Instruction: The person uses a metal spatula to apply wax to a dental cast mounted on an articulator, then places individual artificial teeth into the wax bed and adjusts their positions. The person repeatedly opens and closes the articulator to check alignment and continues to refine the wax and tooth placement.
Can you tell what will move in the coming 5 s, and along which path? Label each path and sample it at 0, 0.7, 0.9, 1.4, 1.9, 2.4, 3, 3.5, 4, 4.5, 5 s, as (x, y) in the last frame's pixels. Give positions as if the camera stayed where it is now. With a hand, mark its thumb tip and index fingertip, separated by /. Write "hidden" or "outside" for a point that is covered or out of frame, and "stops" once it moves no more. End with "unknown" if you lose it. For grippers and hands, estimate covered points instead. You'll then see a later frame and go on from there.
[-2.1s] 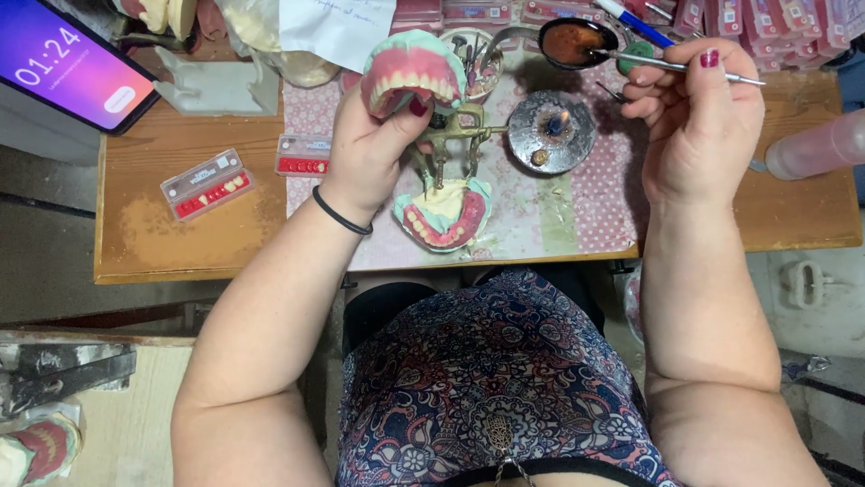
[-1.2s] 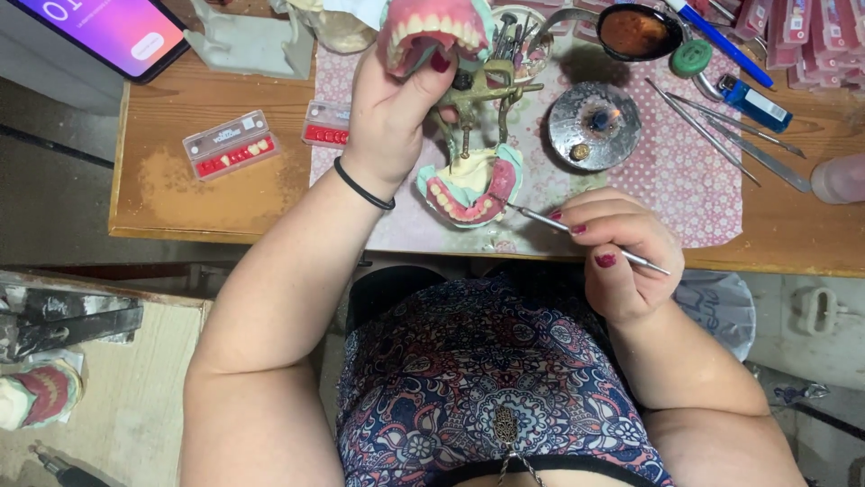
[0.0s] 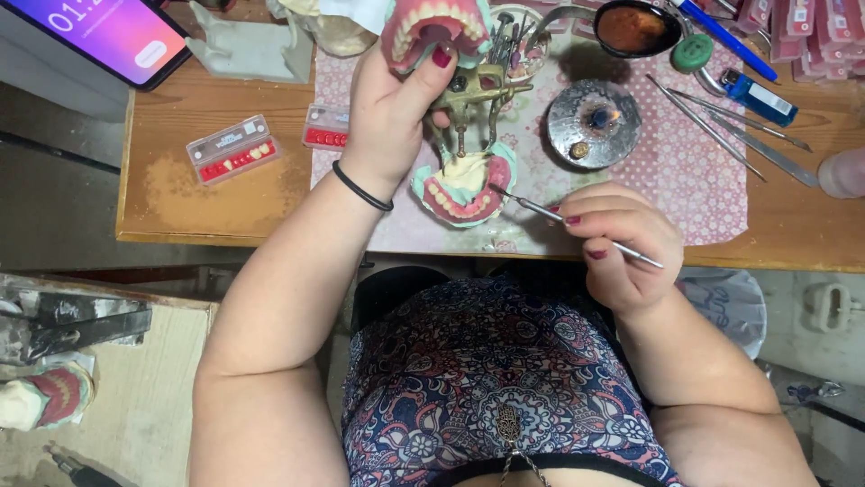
articulator with dental casts: (458, 103) (457, 102) (457, 103) (468, 110) (480, 121) stops
metal wax spatula: (576, 226) (574, 232) (571, 229) (766, 92) (783, 113) (685, 158) (672, 173) stops
artificial tooth: hidden hidden hidden hidden hidden hidden hidden (565, 183) (493, 206) stops
left hand: (448, 50)/(459, 34) (448, 50)/(454, 33) (451, 51)/(458, 41) (463, 57)/(468, 34) (483, 80)/(491, 67) (491, 87)/(497, 59) (492, 88)/(496, 59) (492, 85)/(500, 53) (495, 86)/(496, 42) (495, 84)/(495, 54) (496, 85)/(496, 52)
right hand: (595, 241)/(571, 228) (597, 249)/(571, 234) (587, 244)/(563, 230) (788, 87)/(766, 79) (773, 179)/(783, 84) (685, 158)/(680, 158) (594, 191)/(597, 185) (564, 197)/(558, 182) (493, 207)/(482, 201) (494, 212)/(479, 188) (491, 212)/(482, 198)

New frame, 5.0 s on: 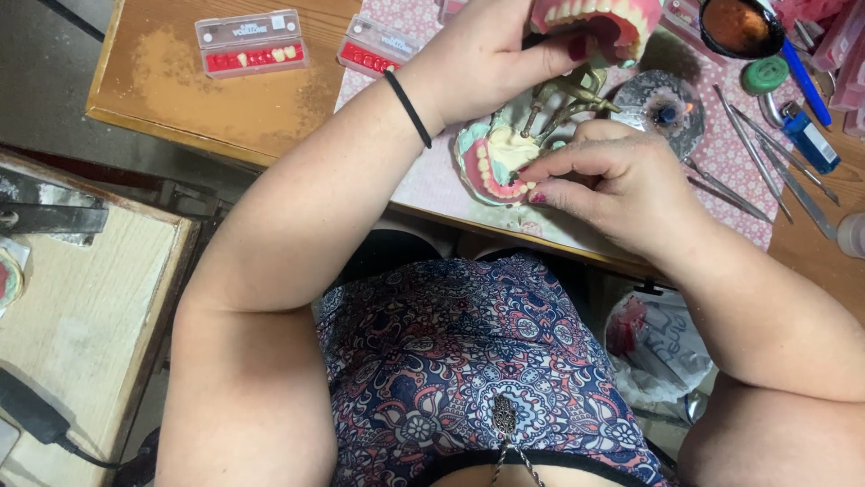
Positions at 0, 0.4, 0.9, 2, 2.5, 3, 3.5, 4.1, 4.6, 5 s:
articulator with dental casts: (551, 95) (553, 94) (552, 94) (553, 98) (542, 90) (553, 170) (551, 173) (525, 161) (526, 140) (538, 133)
left hand: (588, 51)/(595, 14) (589, 50)/(601, 17) (591, 50)/(600, 18) (589, 52)/(602, 13) (579, 11)/outside (588, 100)/(629, 58) (501, 292)/(602, 104) (486, 263)/(569, 104) (555, 57)/(597, 60) (548, 42)/(590, 51)
right hand: (531, 192)/(525, 175) (530, 192)/(524, 178) (527, 191)/(519, 178) (528, 201)/(517, 162) (499, 234)/(551, 141) (536, 247)/(555, 171) (550, 248)/(551, 166) (525, 229)/(528, 164) (512, 221)/(530, 145) (593, 160)/(583, 135)

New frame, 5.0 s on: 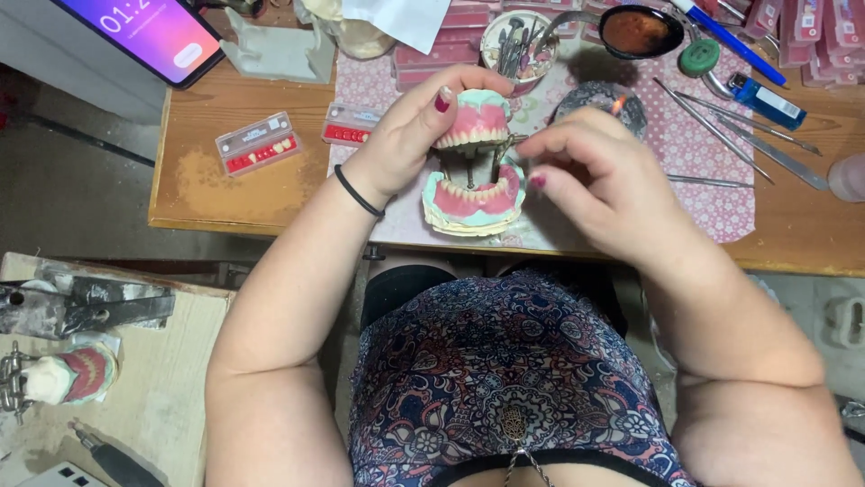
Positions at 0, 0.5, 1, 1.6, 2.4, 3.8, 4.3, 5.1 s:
articulator with dental casts: (473, 162) (471, 156) (469, 156) (469, 158) (473, 188) (480, 224) (484, 220) (478, 168)
left hand: (449, 98)/(504, 88) (447, 90)/(502, 84) (445, 86)/(499, 85) (442, 89)/(500, 86) (450, 163)/(507, 135) (465, 298)/(463, 181) (482, 289)/(484, 183) (471, 226)/(475, 148)
right hand: (533, 171)/(520, 153) (510, 180)/(496, 172) (510, 183)/(495, 177) (517, 179)/(494, 168) (493, 249)/(528, 130) (492, 288)/(522, 229) (501, 272)/(522, 222) (551, 204)/(584, 190)

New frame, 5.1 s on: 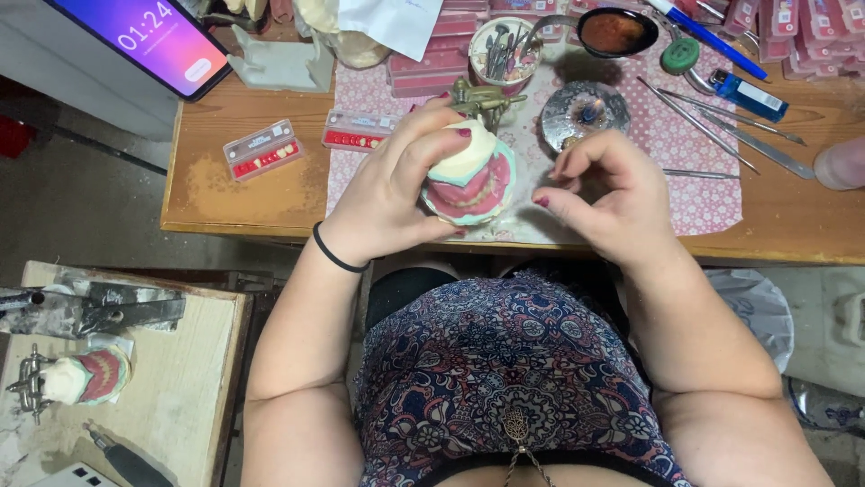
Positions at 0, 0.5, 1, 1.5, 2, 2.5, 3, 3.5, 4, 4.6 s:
articulator with dental casts: (468, 160) (482, 170) (477, 152) (400, 97) (426, 111) (473, 142) (477, 151) (472, 151) (475, 107) (467, 107)
left hand: (464, 217)/(463, 139) (488, 219)/(487, 158) (480, 202)/(479, 134) (429, 172)/(339, 57) (449, 187)/(384, 78) (474, 212)/(460, 119) (456, 209)/(476, 133) (448, 152)/(484, 91) (401, 27)/outside (463, 92)/(460, 60)
right hand: (539, 193)/(570, 178) (528, 201)/(532, 196) (679, 18)/(667, 6) (523, 191)/(517, 193) (479, 265)/(505, 192) outside/(850, 306) (548, 230)/(568, 199) (476, 221)/(504, 138) (500, 226)/(515, 142) (707, 179)/(701, 166)

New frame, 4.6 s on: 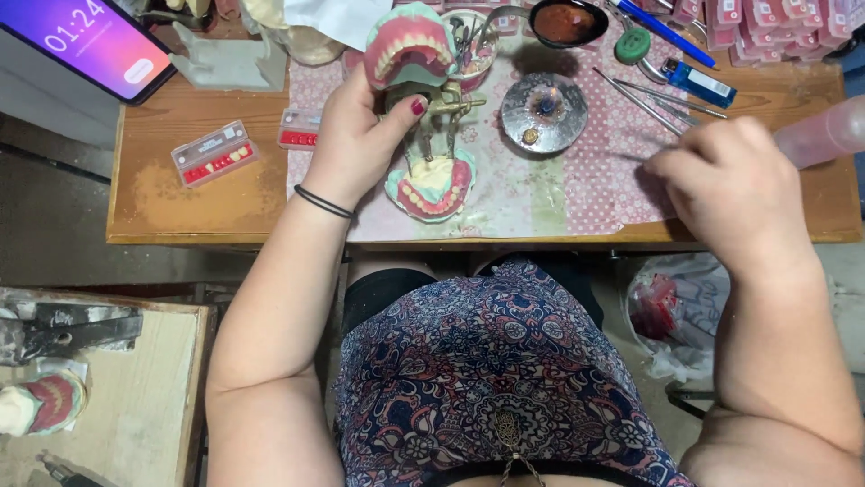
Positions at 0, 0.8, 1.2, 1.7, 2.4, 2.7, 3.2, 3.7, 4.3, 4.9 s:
metal wax spatula: (631, 155) (625, 142) (623, 177) (524, 227) (520, 228) (515, 225) (530, 222) (512, 230) (503, 228) (500, 230)
left hand: (422, 98)/(417, 66) (449, 211)/(422, 173) (463, 209)/(446, 184) (456, 207)/(442, 188) stops
right hand: (665, 175)/(658, 163) (620, 139)/(607, 122) (594, 166)/(578, 152) (498, 222)/(523, 225) (487, 219)/(508, 224) (486, 216)/(506, 223) (501, 210)/(526, 217) (481, 220)/(503, 226) (479, 215)/(500, 228) (482, 220)/(500, 234)

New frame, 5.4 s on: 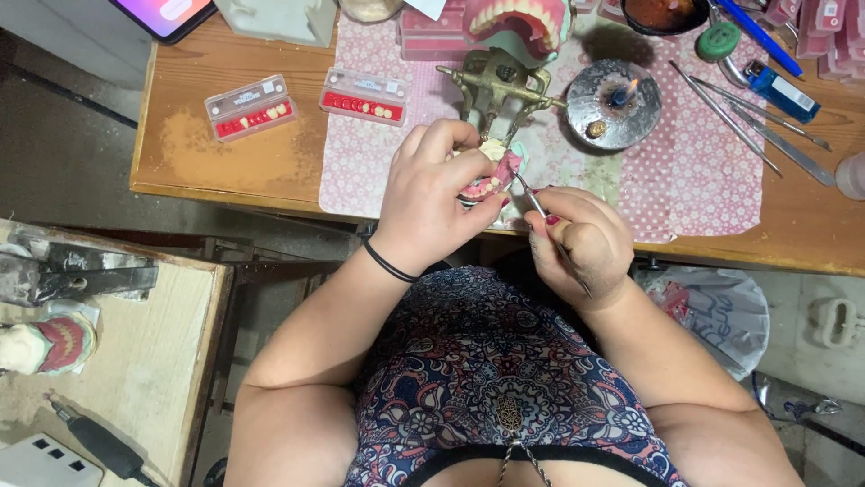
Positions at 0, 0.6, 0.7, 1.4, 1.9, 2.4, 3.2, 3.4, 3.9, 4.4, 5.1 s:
articulator with dental casts: (499, 89) (499, 89) (499, 89) (499, 89) (499, 89) (501, 85) (496, 83) (498, 82) (486, 90) (528, 44) (520, 70)
metal wax spatula: (553, 231) (552, 230) (554, 229) (632, 226) (751, 173) (735, 152) (737, 159) (744, 161) (735, 144) (722, 122) (767, 50)
left hand: (500, 194)/(488, 175) (500, 193)/(486, 176) (499, 193)/(486, 177) (504, 195)/(489, 161) (517, 201)/(463, 142) (513, 93)/outside (530, 58)/outside (527, 68)/outside (519, 105)/(490, 82) (561, 45)/(522, 68) (550, 75)/(536, 93)
right hand: (530, 214)/(551, 233) (532, 214)/(556, 236) (533, 212)/(559, 237) (603, 212)/(616, 210) (770, 175)/(742, 160) (749, 161)/(732, 152) (765, 174)/(756, 157) (770, 193)/(769, 180) (753, 136)/(746, 110) (732, 118)/(703, 106) (789, 40)/(768, 42)

